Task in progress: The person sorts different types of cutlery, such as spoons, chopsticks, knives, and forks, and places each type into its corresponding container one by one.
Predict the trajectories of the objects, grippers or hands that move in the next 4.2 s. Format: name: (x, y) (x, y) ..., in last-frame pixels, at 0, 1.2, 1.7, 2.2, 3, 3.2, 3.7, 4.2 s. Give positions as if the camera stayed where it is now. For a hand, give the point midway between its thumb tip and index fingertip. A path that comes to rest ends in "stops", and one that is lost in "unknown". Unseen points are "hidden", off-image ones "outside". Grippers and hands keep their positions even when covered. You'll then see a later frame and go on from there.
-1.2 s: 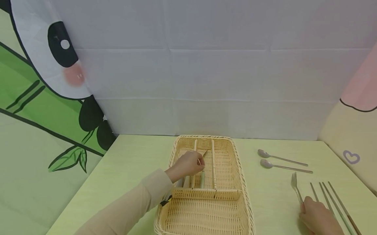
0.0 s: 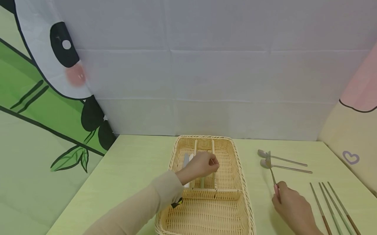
pink-handled fork: (274, 180) (242, 173) (241, 172) (239, 172) (230, 168) (224, 163) (208, 157) (202, 162)
left hand: (213, 167) (231, 166) (233, 166) (232, 165) (223, 158) (217, 154) (202, 148) (198, 155)
right hand: (270, 194) (239, 184) (237, 184) (235, 185) (237, 181) (242, 182) (258, 185) (280, 193)

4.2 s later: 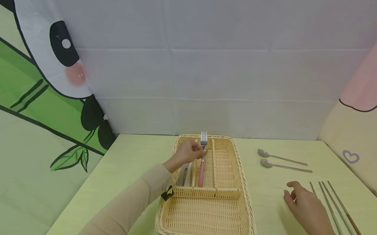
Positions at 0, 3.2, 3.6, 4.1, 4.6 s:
pink-handled fork: (203, 160) (204, 171) (203, 175) stops
brown-handled chopstick: (313, 190) (309, 192) (301, 187) (284, 179) (270, 175)
left hand: (199, 153) (203, 161) (209, 163) (218, 164) (230, 167)
right hand: (280, 188) (309, 213) (300, 205) (285, 200) (272, 197)

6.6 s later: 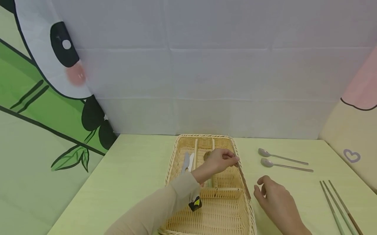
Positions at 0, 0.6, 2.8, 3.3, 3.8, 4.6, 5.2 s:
brown-handled chopstick: (242, 173) (225, 157) (222, 170) stops
green-handled chopstick: (332, 208) (332, 208) hidden hidden (303, 171) (280, 164) (268, 161)
left hand: (232, 160) (220, 152) (213, 163) (212, 163) (214, 159) (230, 159) (239, 160)
right hand: (251, 185) (276, 189) unknown

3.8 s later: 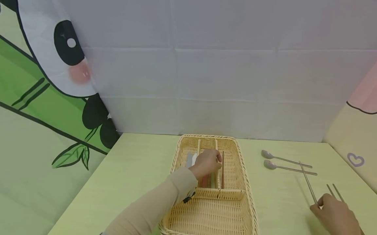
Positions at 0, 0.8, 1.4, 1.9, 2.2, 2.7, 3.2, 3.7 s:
green-handled chopstick: (310, 188) (284, 180) (269, 178) (258, 176) (253, 175) (252, 175) (252, 173) (247, 171)
left hand: (216, 164) (232, 164) (241, 167) (243, 167) (244, 169) (244, 169) (244, 166) (237, 156)
right hand: (309, 206) (285, 199) (270, 195) (260, 193) (255, 194) (254, 193) (252, 191) (258, 189)

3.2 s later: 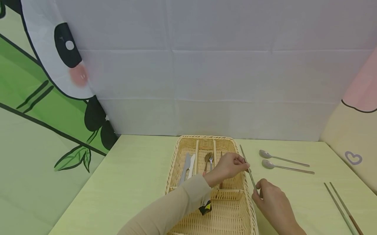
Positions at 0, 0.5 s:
left hand: (242, 165) (235, 156)

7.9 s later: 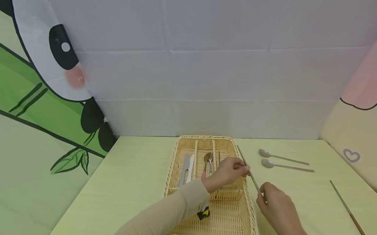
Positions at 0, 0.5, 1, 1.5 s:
green-handled chopstick: (250, 174) (248, 172) (244, 171) (237, 162)
left hand: (243, 169) (241, 167) (235, 162) (229, 153)
right hand: (254, 194) (250, 192) (254, 190) (273, 190)

